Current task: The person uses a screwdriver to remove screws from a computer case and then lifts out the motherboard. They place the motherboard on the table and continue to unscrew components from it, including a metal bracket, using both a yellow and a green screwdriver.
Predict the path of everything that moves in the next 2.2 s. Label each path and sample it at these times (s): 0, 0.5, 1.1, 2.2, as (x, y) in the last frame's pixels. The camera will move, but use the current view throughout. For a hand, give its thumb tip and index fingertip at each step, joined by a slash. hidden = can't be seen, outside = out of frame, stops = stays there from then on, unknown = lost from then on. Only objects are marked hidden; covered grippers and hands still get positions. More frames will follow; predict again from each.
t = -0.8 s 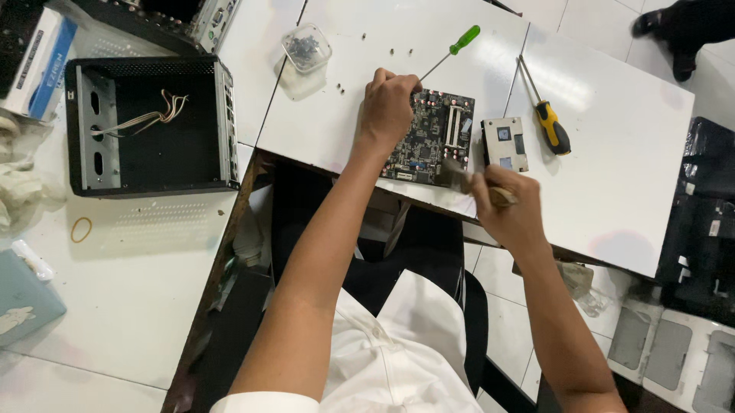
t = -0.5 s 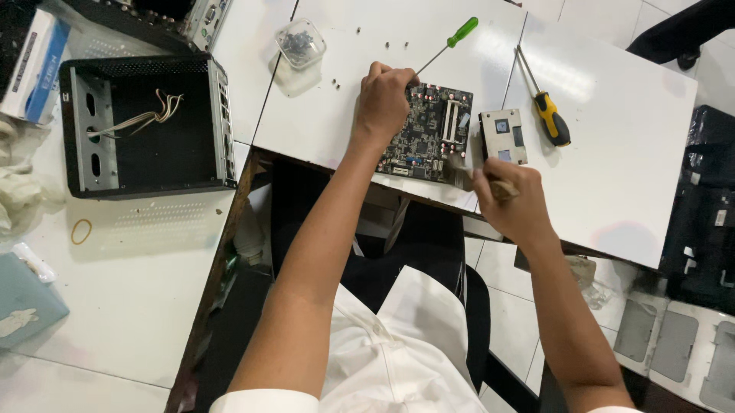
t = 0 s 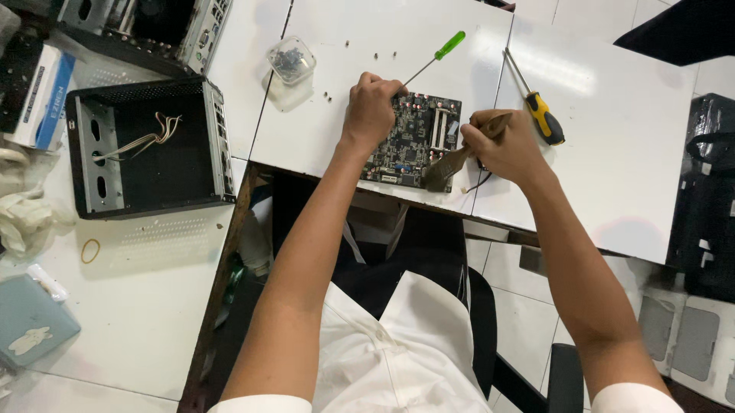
small dark motherboard: (413, 141) (403, 153) stops
wooden-handled paintbrush: (462, 155) (473, 129) (485, 102) (455, 99)
green-handled screwdriver: (438, 57) (439, 75) (437, 73) (432, 57)
left hand: (376, 99)/(405, 91) (376, 107)/(403, 108) (376, 107)/(401, 107) (382, 96)/(401, 90)
right hand: (464, 127)/(474, 149) (472, 115)/(468, 130) (475, 91)/(484, 114) (453, 81)/(454, 104)

